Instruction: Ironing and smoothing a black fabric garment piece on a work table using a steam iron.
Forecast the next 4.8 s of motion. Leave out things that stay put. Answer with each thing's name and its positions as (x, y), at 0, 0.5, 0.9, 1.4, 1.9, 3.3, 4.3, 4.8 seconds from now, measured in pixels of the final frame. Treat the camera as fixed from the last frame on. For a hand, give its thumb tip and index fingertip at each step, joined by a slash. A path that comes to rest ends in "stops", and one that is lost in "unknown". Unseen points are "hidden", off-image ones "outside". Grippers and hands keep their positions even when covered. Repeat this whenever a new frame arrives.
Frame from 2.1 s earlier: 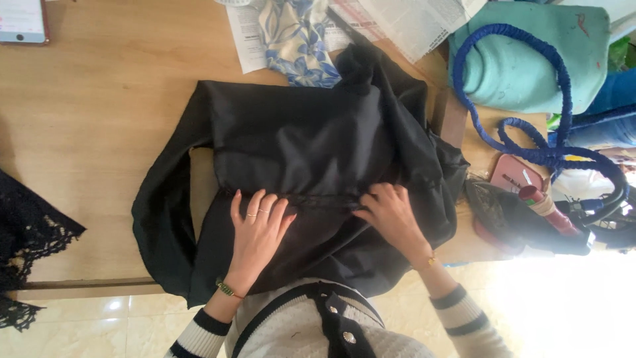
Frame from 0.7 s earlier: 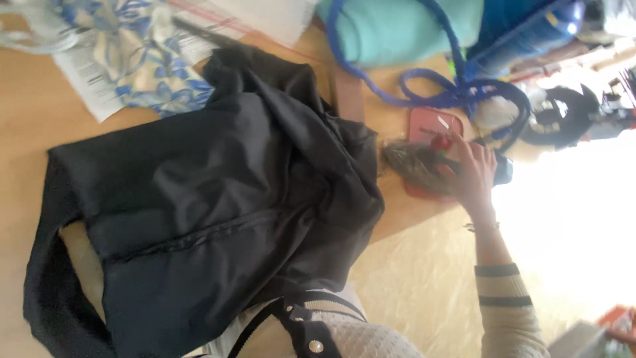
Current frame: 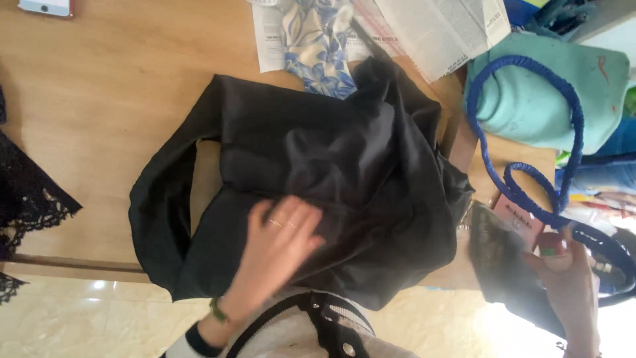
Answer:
steam iron with red handle and blue hose: (532, 266) (366, 250) (337, 236) (311, 228) (306, 231) (388, 261) (525, 246) (529, 252)
left hand: (321, 242)/(318, 217) (292, 234)/(286, 201) (271, 227)/(260, 195) (246, 218)/(233, 186) (225, 186)/(219, 186) (286, 230)/(283, 197) (249, 193)/(221, 180) (110, 186)/(98, 186)
right hand: (526, 255)/(558, 232) (361, 249)/(376, 227) (329, 237)/(346, 219) (298, 231)/(317, 215) (293, 236)/(311, 219) (383, 257)/(399, 240) (556, 228)/(550, 232) (397, 193)/(406, 176)

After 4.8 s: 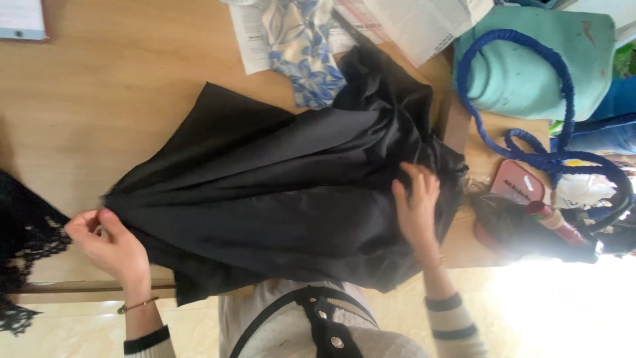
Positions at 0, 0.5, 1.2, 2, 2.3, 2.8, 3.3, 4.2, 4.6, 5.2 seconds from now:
black satin garment: (298, 184) (312, 182) (311, 182) (313, 181) (312, 180) (311, 176) (315, 179) (314, 183) (312, 181) (308, 179)
left hand: (113, 209)/(102, 211) (305, 247)/(305, 220) (310, 229)/(307, 203) (350, 239)/(349, 209) (358, 242)/(360, 211) (289, 201)/(289, 170) (285, 202)/(276, 170) (337, 238)/(337, 211) (359, 236)/(359, 209) (358, 239)/(354, 207)
right hand: (397, 184)/(404, 166) (422, 204)/(427, 194) (382, 202)/(379, 191) (370, 202)/(376, 198) (370, 187)/(377, 187) (352, 231)/(362, 198) (377, 232)/(389, 206) (366, 236)/(372, 210) (366, 231)/(367, 205) (527, 219)/(542, 209)

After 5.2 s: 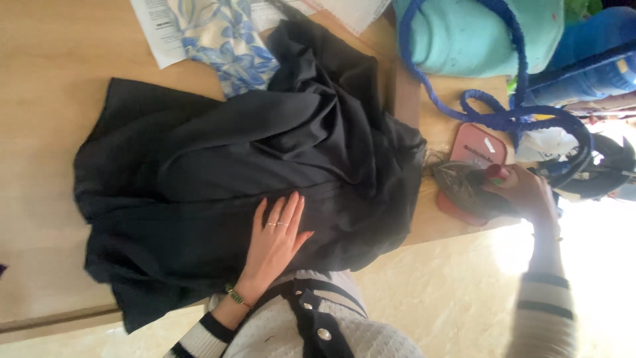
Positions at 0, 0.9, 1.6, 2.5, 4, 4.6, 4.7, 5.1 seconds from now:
black satin garment: (258, 174) (258, 174) (258, 174) (258, 174) (258, 174) (265, 175) (263, 176) (278, 176)
steam iron with red handle and blue hose: (492, 191) (358, 222) (313, 227) (314, 229) (273, 252) (501, 223) (507, 209) (504, 195)
left hand: (312, 231)/(302, 199) (284, 232)/(273, 202) (213, 249)/(193, 213) (184, 245)/(164, 213) (131, 241)/(131, 216) (185, 214)/(173, 200) (189, 215)/(175, 201) (146, 221)/(147, 221)
right hand: (488, 183)/(503, 170) (350, 227)/(363, 207) (299, 233)/(316, 216) (304, 236)/(323, 218) (266, 280)/(280, 248) (518, 217)/(523, 224) (525, 212)/(515, 198) (509, 195)/(517, 176)

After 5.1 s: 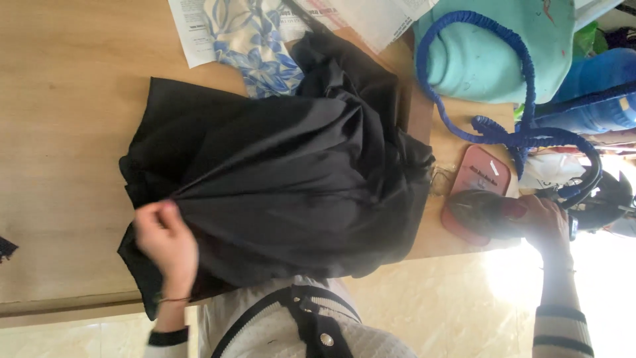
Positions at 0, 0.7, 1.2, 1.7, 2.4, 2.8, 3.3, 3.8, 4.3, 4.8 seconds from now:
black satin garment: (288, 179) (272, 177) (275, 180) (272, 175) (271, 172) (270, 175) (269, 172) (266, 172) stops
left hand: (159, 210)/(160, 211) (218, 198)/(220, 177) (227, 168)/(209, 135) (199, 102)/(180, 97) (251, 227)/(241, 204) (302, 227)/(292, 198) (301, 231)/(300, 202) (281, 243)/(277, 211) (335, 225)/(331, 193) (332, 230)/(328, 197)
right hand: (509, 216)/(517, 199) (371, 199)/(374, 205) (371, 196)/(379, 182) (357, 121)/(356, 118) (361, 236)/(372, 217) (328, 199)/(331, 187) (387, 175)/(380, 164) (351, 208)/(354, 178) (343, 210)/(344, 186) (511, 220)/(518, 193)

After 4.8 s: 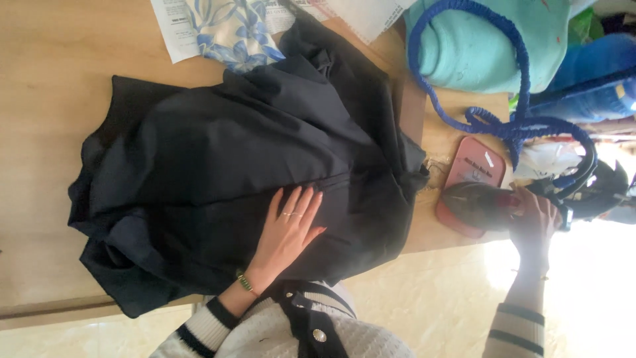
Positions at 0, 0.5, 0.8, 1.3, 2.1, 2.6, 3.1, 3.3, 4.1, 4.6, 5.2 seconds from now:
steam iron with red handle and blue hose: (502, 207) (496, 225) (366, 220) (302, 221) (263, 227) (287, 231) (293, 236) (287, 237) (293, 248) (486, 250) (508, 211)
left hand: (325, 229)/(319, 194) (256, 240)/(235, 209) (252, 240)/(235, 208) (232, 250)/(215, 214) (204, 245)/(187, 213) (198, 244)/(185, 214) (194, 245)/(181, 215) (188, 245)/(174, 216) (180, 242)/(165, 217) (196, 214)/(191, 196) (37, 236)/(38, 244)
right hand: (506, 212)/(514, 185) (505, 214)/(510, 196) (368, 220)/(380, 193) (302, 229)/(318, 211) (265, 244)/(284, 223) (288, 242)/(308, 223) (295, 243)/(316, 225) (289, 246)/(310, 227) (294, 267)/(307, 239) (495, 245)/(500, 248) (496, 209)/(514, 180)

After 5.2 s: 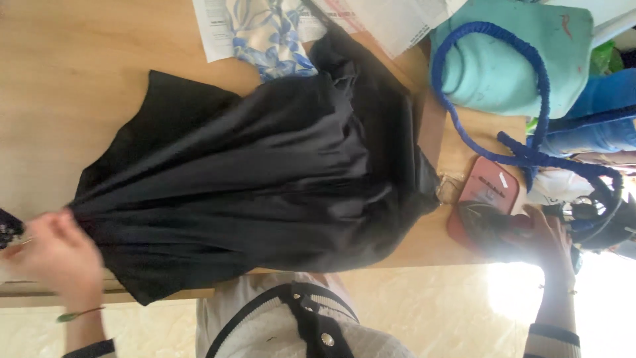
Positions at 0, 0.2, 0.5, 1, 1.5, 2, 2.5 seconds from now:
left hand: (61, 213)/(61, 220) (42, 216)/(30, 220) (199, 200)/(193, 184) (249, 193)/(247, 162) (251, 168)/(246, 135) (194, 144)/(187, 142) (202, 107)/(189, 89)
right hand: (505, 229)/(525, 202) (457, 205)/(467, 193) (354, 186)/(360, 188) (354, 220)/(364, 206) (329, 267)/(324, 255) (379, 171)/(377, 181) (392, 149)/(397, 140)

